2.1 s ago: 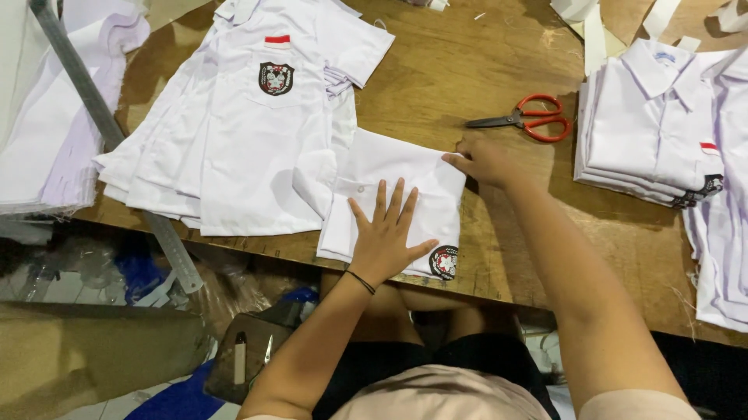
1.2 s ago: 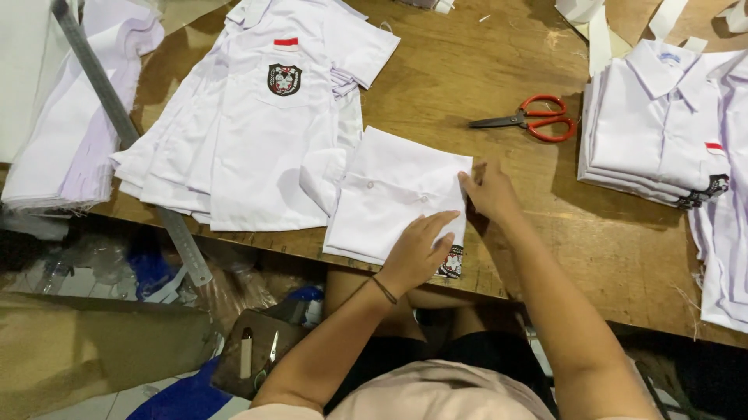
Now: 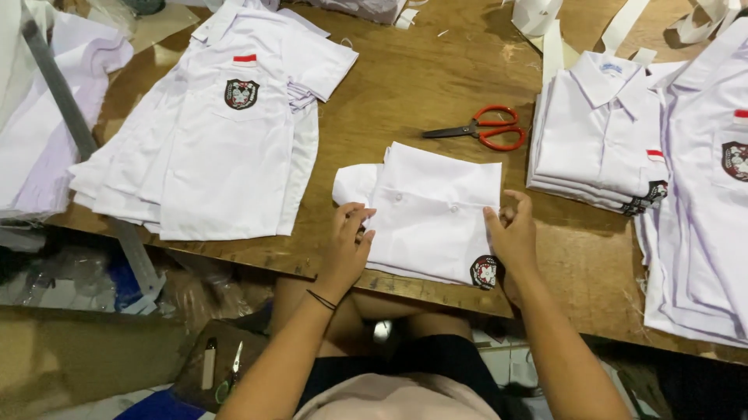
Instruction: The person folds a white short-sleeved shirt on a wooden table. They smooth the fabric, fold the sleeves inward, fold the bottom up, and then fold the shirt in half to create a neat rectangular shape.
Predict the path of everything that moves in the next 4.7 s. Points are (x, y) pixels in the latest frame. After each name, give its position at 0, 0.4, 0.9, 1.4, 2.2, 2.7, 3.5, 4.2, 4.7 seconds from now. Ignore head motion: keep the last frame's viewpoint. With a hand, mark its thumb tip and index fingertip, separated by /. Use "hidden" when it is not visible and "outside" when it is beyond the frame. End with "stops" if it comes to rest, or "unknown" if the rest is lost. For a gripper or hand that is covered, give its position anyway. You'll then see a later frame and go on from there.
folded white short-sleeved shirt: (430, 217) (440, 216) (460, 228) (466, 233) (462, 228) (464, 227) (461, 230) (466, 224) (472, 232)
left hand: (372, 232)/(374, 213) (397, 232)/(402, 205) (462, 189)/(480, 154) (441, 181)/(445, 159) (436, 174)/(441, 157) (438, 173)/(444, 157) (435, 176)/(441, 160) (492, 326)/(522, 282) (500, 274)/(515, 246)
right hand: (487, 211)/(503, 198) (494, 214)/(503, 192) (474, 195)/(478, 170) (466, 199)/(465, 176) (502, 180)/(499, 164) (521, 150)/(496, 151) (506, 165)/(506, 157) (480, 187)/(469, 168) (481, 192)/(472, 173)

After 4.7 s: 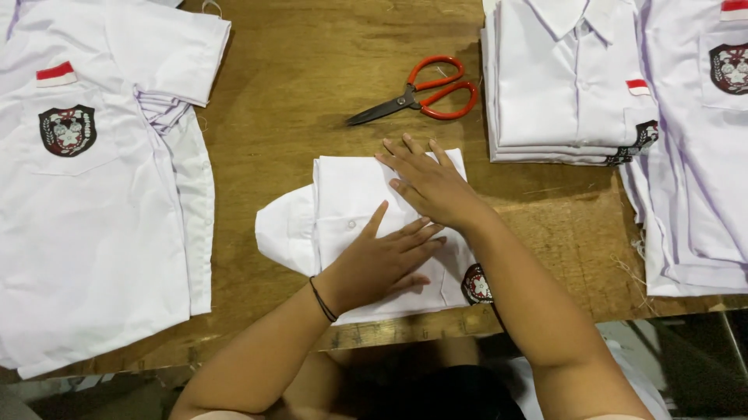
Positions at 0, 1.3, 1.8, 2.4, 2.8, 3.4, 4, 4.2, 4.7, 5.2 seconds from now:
folded white short-sleeved shirt: (392, 236) (377, 243) (387, 251) (397, 202) (406, 252) (395, 255) (387, 264) stops
left hand: (432, 283)/(444, 242) (304, 323)/(256, 280) (318, 314)/(295, 275) (290, 276)/(259, 247) (315, 282)/(296, 241) (327, 232)/(302, 194) (364, 165)/(359, 168) (363, 172)/(348, 172) (344, 173)/(338, 142) (340, 156)/(336, 160)
right hand: (392, 183)/(379, 158) (380, 197)/(371, 172) (365, 350)/(346, 276) (456, 234)/(443, 212) (500, 193)/(485, 194) (448, 200)/(458, 184) (370, 175)/(367, 175) (382, 178)/(387, 179) (409, 181)/(400, 137) (405, 152)/(406, 149)

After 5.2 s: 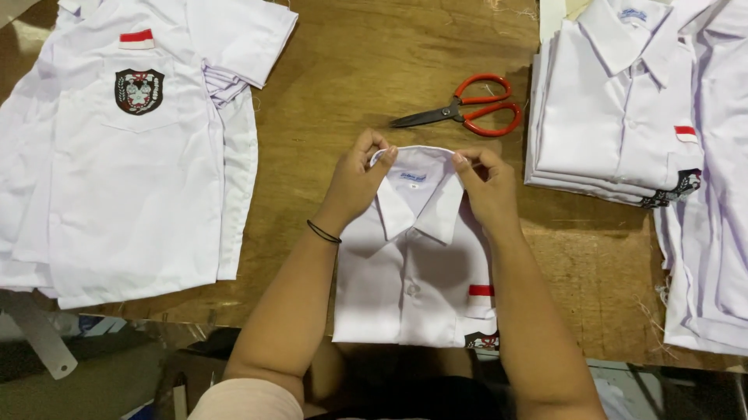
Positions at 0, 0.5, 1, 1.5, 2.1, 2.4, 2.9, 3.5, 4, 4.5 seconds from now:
left hand: (392, 149)/(387, 152) (387, 150)/(384, 138) (382, 139)/(382, 131) (375, 139)/(370, 128) (374, 165)/(397, 159) (395, 195)/(401, 187) (404, 177)/(408, 188) (401, 171)/(400, 186) (422, 194)/(420, 174) (415, 176)/(413, 176)
right hand: (455, 155)/(456, 152) (454, 157)/(449, 169) (452, 169)/(461, 184) (462, 166)/(448, 170) (451, 165)/(449, 180) (440, 170)/(443, 186) (441, 174)/(445, 191) (438, 185)/(440, 168) (440, 187)/(440, 161) (447, 184)/(449, 154)

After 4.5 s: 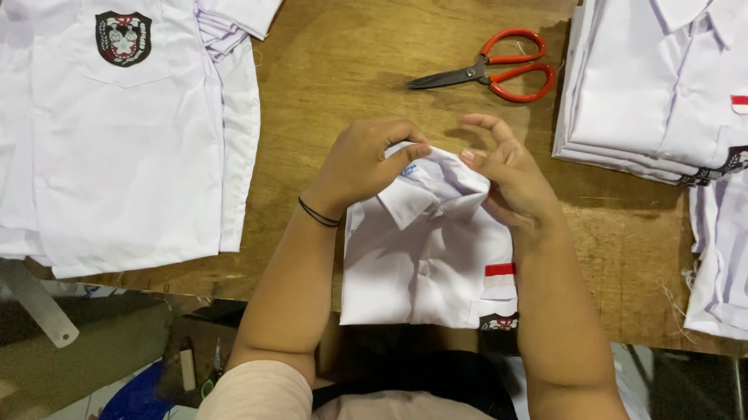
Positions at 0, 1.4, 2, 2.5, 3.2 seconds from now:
folded white short-sleeved shirt: (430, 243) (455, 235) (460, 233) (458, 234) (454, 235)
left hand: (430, 148)/(427, 148) (460, 137)/(461, 126) (458, 147)/(470, 141) (446, 147)/(460, 156) (454, 155)/(463, 168)
right hand: (464, 158)/(467, 123) (475, 147)/(489, 164) (507, 108)/(513, 136) (509, 117)/(525, 144) (494, 136)/(519, 133)

